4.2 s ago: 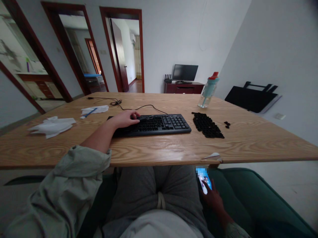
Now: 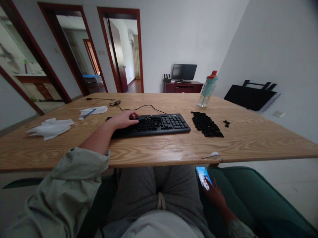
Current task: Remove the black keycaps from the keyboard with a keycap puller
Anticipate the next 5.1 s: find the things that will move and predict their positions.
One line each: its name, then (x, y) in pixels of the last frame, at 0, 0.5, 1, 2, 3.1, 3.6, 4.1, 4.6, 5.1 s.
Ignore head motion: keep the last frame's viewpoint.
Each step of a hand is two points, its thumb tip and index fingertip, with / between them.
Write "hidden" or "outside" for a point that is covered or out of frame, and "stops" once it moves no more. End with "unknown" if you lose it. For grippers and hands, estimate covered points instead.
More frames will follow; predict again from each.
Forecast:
left hand: (139, 122)/(138, 118) (139, 122)/(139, 118) (139, 122)/(139, 118) (139, 122)/(138, 118) (139, 122)/(139, 118) (138, 123)/(138, 118) (143, 123)/(142, 118) (144, 121)/(145, 117) (146, 120)/(145, 118)

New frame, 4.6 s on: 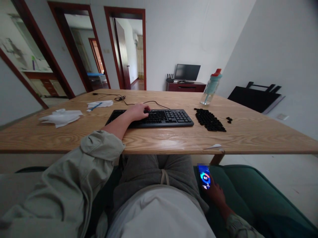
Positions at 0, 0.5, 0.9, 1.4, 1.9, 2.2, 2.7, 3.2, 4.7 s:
right hand: (203, 184)/(210, 175) (202, 182)/(211, 174) (202, 181)/(209, 174) (205, 182)/(208, 174) (211, 184)/(213, 175) (214, 184)/(211, 175) (214, 188)/(211, 178) (211, 185)/(211, 173) (202, 177)/(203, 169)

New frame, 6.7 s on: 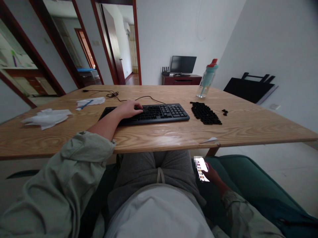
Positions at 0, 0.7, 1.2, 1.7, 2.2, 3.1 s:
right hand: (203, 170)/(204, 163) (204, 173)/(203, 165) (205, 178)/(208, 169) (208, 176)/(209, 167) (201, 174)/(204, 166) (202, 172)/(208, 164)

